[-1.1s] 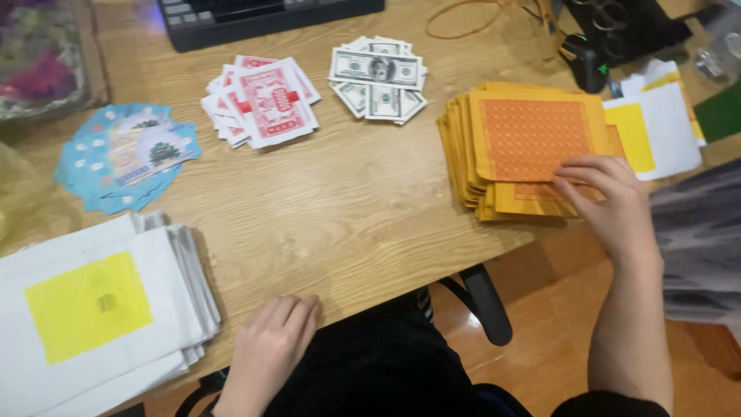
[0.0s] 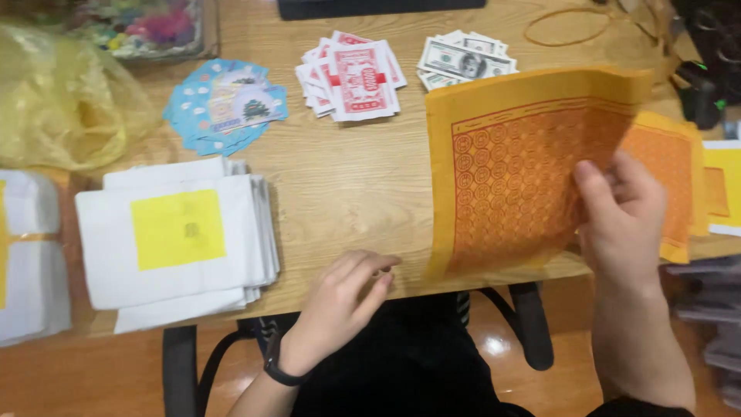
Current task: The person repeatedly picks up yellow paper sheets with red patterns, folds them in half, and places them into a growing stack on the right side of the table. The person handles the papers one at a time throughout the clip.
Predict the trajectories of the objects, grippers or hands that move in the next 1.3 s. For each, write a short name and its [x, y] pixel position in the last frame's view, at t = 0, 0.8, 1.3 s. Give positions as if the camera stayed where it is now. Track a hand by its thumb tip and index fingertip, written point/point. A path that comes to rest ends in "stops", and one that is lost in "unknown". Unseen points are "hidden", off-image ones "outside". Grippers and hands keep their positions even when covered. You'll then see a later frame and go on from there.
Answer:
yellow paper sheet with red pattern: [527, 176] [401, 222] [401, 222]
left hand: [389, 278]/[394, 263] [177, 184]/[173, 174] [167, 184]/[160, 187]
right hand: [584, 165]/[581, 164] [450, 188]/[455, 166] [468, 183]/[470, 161]

